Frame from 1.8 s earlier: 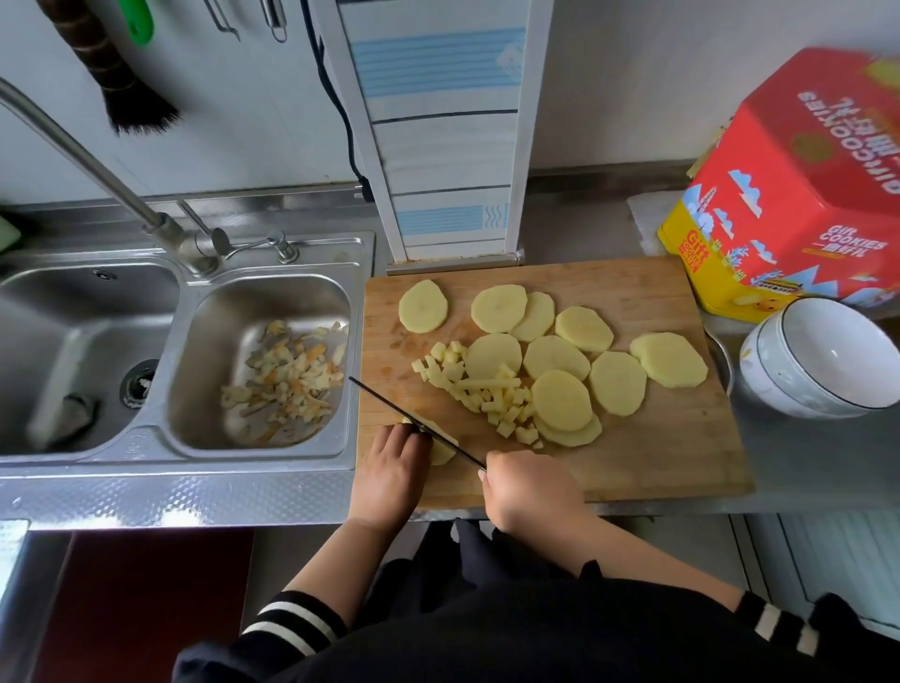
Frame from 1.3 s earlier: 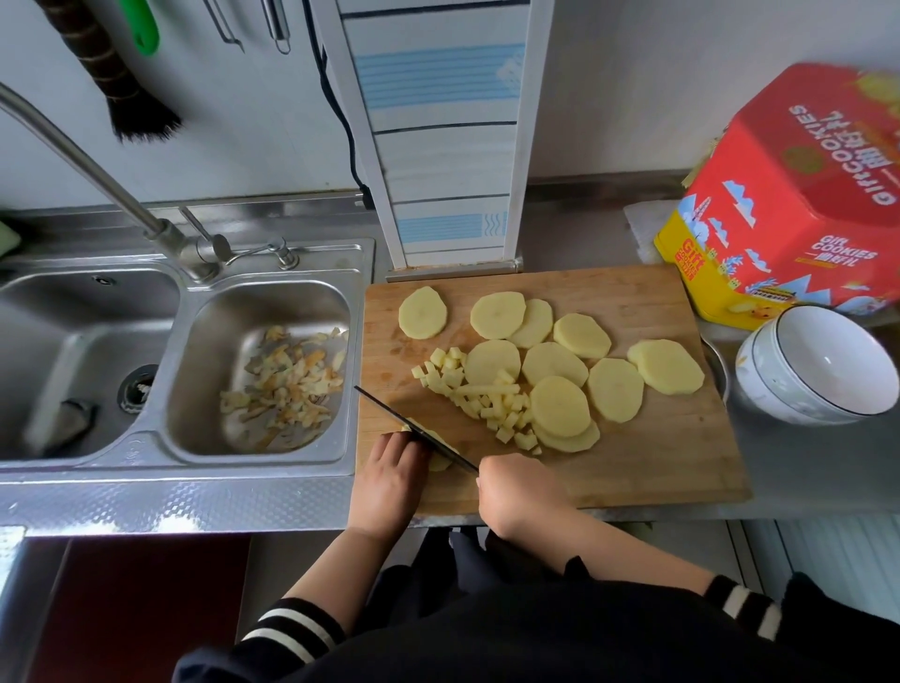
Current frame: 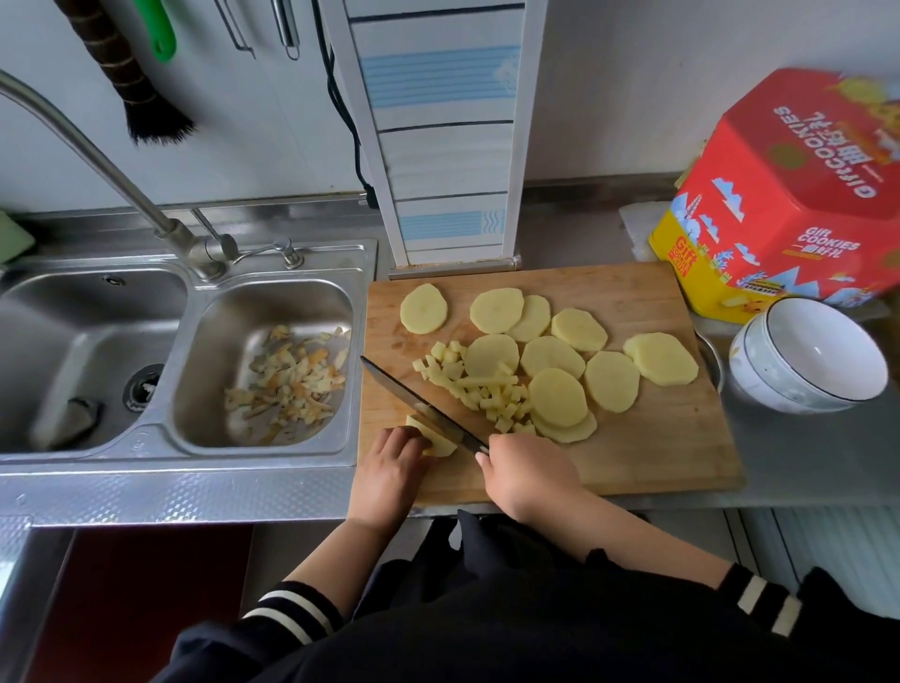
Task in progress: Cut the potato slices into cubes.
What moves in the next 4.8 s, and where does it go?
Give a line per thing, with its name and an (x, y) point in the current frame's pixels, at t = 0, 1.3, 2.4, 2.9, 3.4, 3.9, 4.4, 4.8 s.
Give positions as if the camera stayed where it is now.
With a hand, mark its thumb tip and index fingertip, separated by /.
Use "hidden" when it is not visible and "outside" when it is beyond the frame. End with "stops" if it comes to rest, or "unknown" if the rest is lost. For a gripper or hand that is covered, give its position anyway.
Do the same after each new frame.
dark kitchen cleaver: (426, 406) (416, 423) (436, 439) (446, 445) (450, 440) (442, 419) (465, 410) (456, 404)
potato slice stack / bunch of strips: (432, 437) (418, 436) (449, 410) stops
left hand: (430, 452)/(419, 447) (415, 467)/(418, 448) (416, 399)/(413, 399) (496, 395)/(449, 425) (501, 397)/(455, 420) (505, 380)/(438, 418) (517, 361)/(447, 408) (482, 297)/(474, 310)
right hand: (482, 444)/(491, 457) (472, 456)/(487, 469) (487, 469)/(486, 485) (481, 465)/(481, 475) (468, 452)/(482, 464) (483, 439)/(503, 454) (521, 426)/(538, 435) (517, 427)/(532, 435)

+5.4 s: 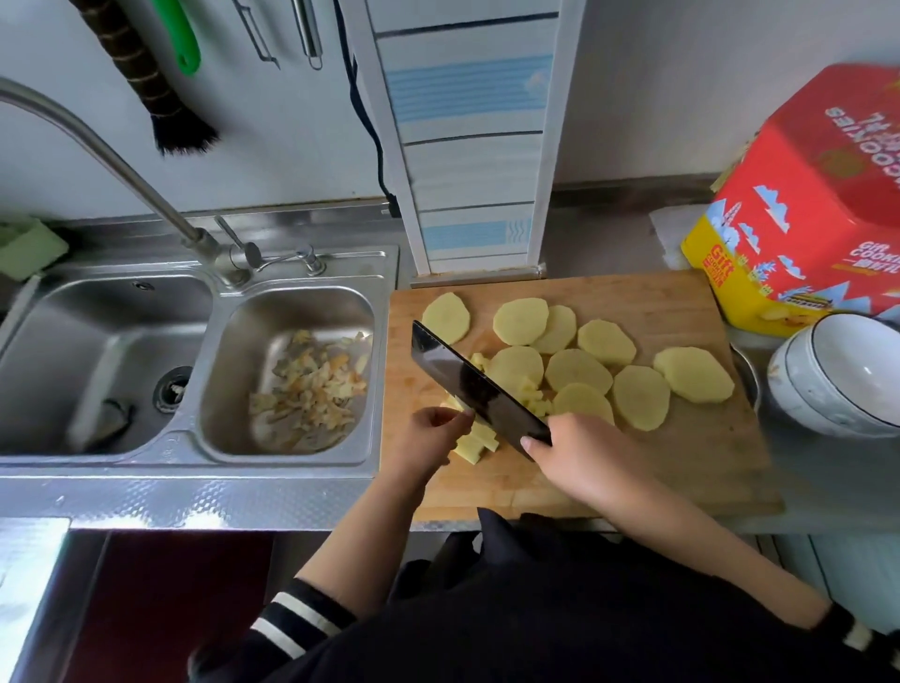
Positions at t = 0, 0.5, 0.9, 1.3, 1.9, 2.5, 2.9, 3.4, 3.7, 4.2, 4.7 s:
dark kitchen cleaver: (478, 390) (509, 367) (537, 355) (541, 360) (545, 372) (484, 402) (484, 425) (477, 425) (475, 423) stops
potato slice stack / bunch of strips: (471, 437) (465, 432) (474, 434) (473, 439) (466, 444) (445, 446) (446, 444) (445, 443) (439, 450) stops
left hand: (470, 407)/(466, 420) (453, 455)/(451, 467) (453, 477)/(465, 391) (444, 486)/(467, 418) (458, 477)/(467, 410) (470, 466)/(418, 433) (466, 469)/(443, 427) (472, 466)/(443, 437) (439, 459)/(420, 441) (409, 426)/(402, 431) (468, 465)/(420, 420)
right hand: (525, 430)/(554, 454) (548, 416)/(573, 442) (571, 416)/(591, 443) (572, 422)/(584, 441) (574, 432)/(590, 455) (536, 443)/(554, 463) (536, 459)/(553, 477) (529, 458)/(548, 475) (524, 454)/(542, 470) (527, 451)/(544, 462) (521, 448)/(539, 460)

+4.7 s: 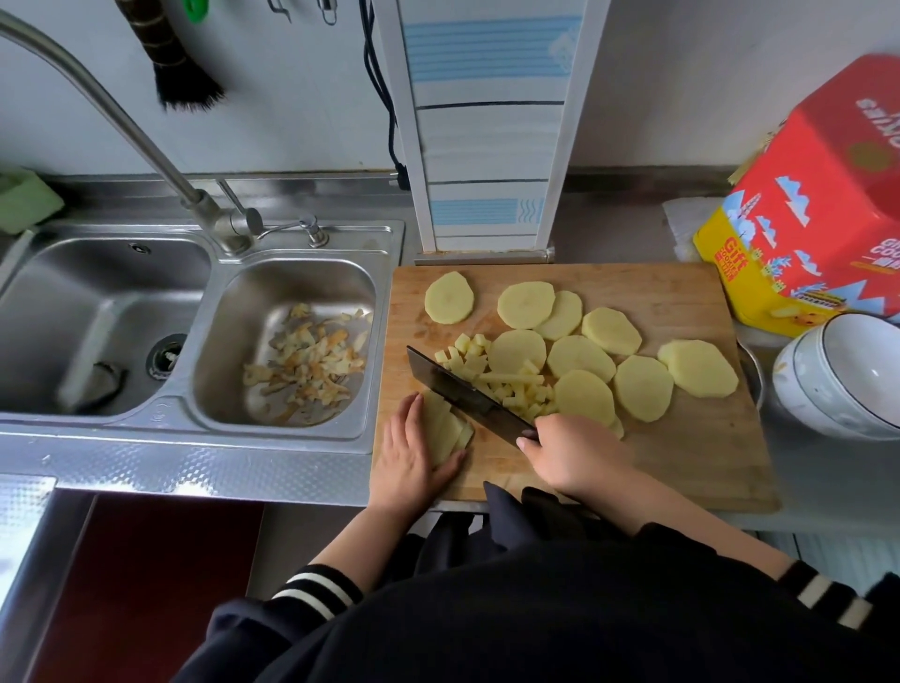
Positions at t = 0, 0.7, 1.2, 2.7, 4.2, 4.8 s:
dark kitchen cleaver: (471, 399) (466, 402) (434, 404) (431, 405) (418, 416) (436, 409)
potato slice stack / bunch of strips: (442, 428) (442, 433) (448, 433) (447, 433) (440, 448) (434, 446)
left hand: (464, 446)/(417, 398) (452, 460)/(421, 405) (445, 428)/(434, 424) (437, 429)/(431, 428) (428, 445)/(422, 438) (428, 445)/(421, 440)
right hand: (520, 431)/(536, 444) (514, 439)/(530, 451) (508, 448)/(508, 460) (503, 451)/(504, 467) (490, 455)/(494, 467) (486, 450)/(503, 468)

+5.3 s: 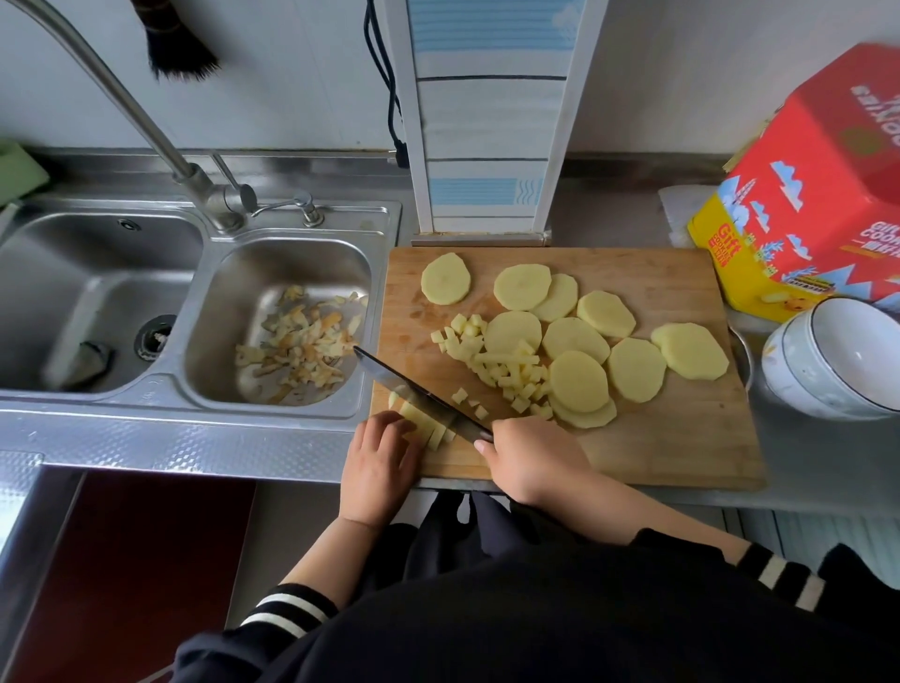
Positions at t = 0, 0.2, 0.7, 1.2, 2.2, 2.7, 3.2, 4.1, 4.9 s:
dark kitchen cleaver: (423, 397) (424, 401) (427, 401) (431, 393) (431, 400) (407, 417) (420, 405) (402, 414) (456, 377)
potato slice stack / bunch of strips: (423, 421) (422, 424) (418, 426) (420, 428) (415, 429) (416, 429) (412, 435) (400, 418) (432, 412)
left hand: (417, 438)/(405, 427) (416, 438)/(407, 430) (421, 435)/(393, 413) (436, 449)/(403, 415) (425, 452)/(399, 429) (418, 447)/(398, 430) (417, 442)/(400, 432) (403, 443)/(395, 438) (431, 414)/(421, 407)
right hand: (481, 434)/(498, 452) (485, 438)/(498, 453) (490, 441)/(505, 459) (491, 429)/(505, 446) (479, 440)/(499, 457) (469, 446)/(491, 466) (470, 440)/(491, 457) (464, 449)/(476, 457) (498, 415)/(516, 436)

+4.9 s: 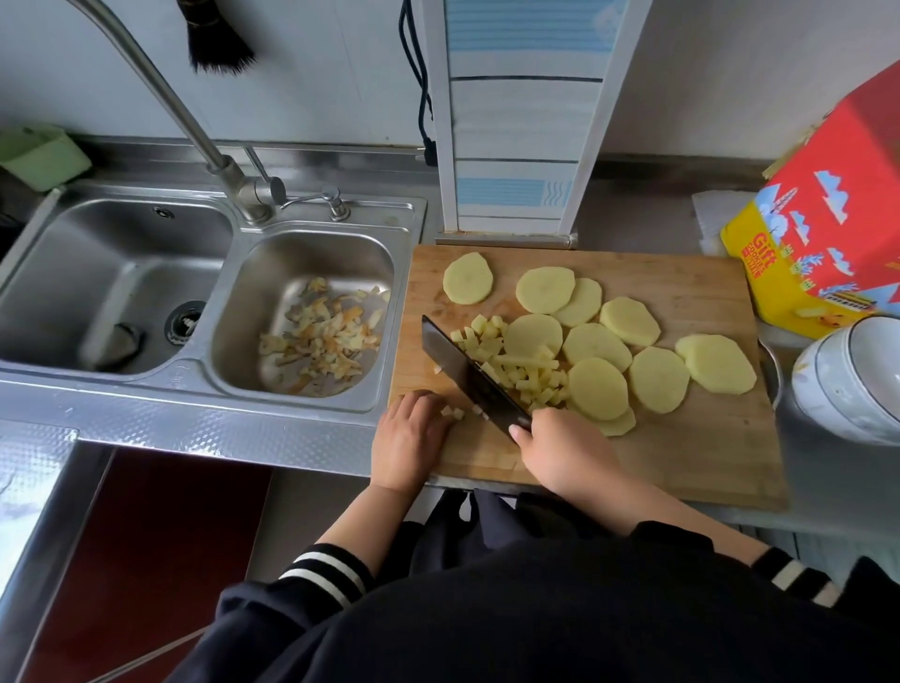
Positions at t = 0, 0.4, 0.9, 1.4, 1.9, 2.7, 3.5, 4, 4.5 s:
dark kitchen cleaver: (474, 379) (443, 401) (476, 382) (499, 409) (494, 385) (460, 359) (446, 361) (434, 365) (434, 364)
single long potato strip: (525, 362) (525, 362) (525, 362) (530, 330) (536, 292) (445, 389) (443, 392) (437, 399) (434, 404)
left hand: (447, 413)/(438, 406) (382, 401)/(380, 394) (425, 302)/(420, 287) (514, 371)/(507, 343) (525, 301)/(517, 293) (430, 417)/(419, 408) stops
right hand: (514, 420)/(531, 441) (487, 434)/(507, 449) (515, 423)/(539, 445) (514, 427)/(538, 448) (526, 416)/(547, 440) (508, 398)/(520, 414) (494, 401)/(509, 416) (485, 404)/(499, 417) (482, 403)/(497, 416)

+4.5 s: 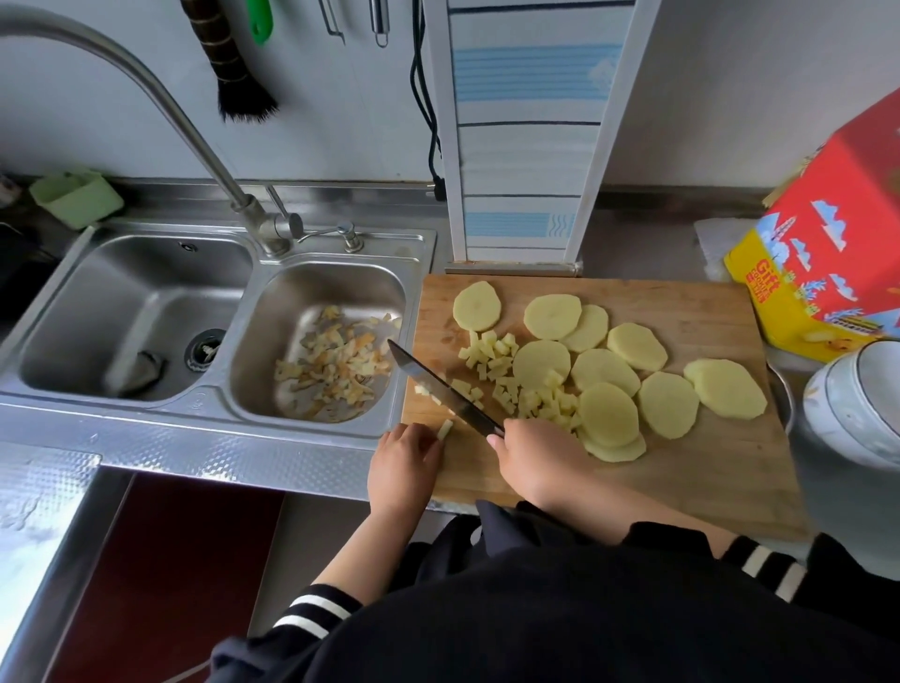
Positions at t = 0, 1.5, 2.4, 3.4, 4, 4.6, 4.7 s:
dark kitchen cleaver: (444, 390) (495, 387) (540, 358) (520, 411) (564, 418) (664, 384) (680, 383)
pile of potato cubes: (516, 383) (523, 380) (496, 371) (498, 348) (517, 379) (534, 408) (534, 408)
left hand: (437, 437)/(430, 437) (440, 382)/(432, 355) (493, 396)/(482, 359) (585, 423)/(591, 390) (535, 364)/(530, 357) (517, 329)/(524, 297) (554, 353)/(544, 305)
right hand: (492, 428)/(507, 441) (526, 425)/(543, 448) (562, 405)/(578, 440) (561, 450)/(576, 414) (595, 462)/(611, 419) (696, 459)/(723, 435) (708, 458)/(739, 439)

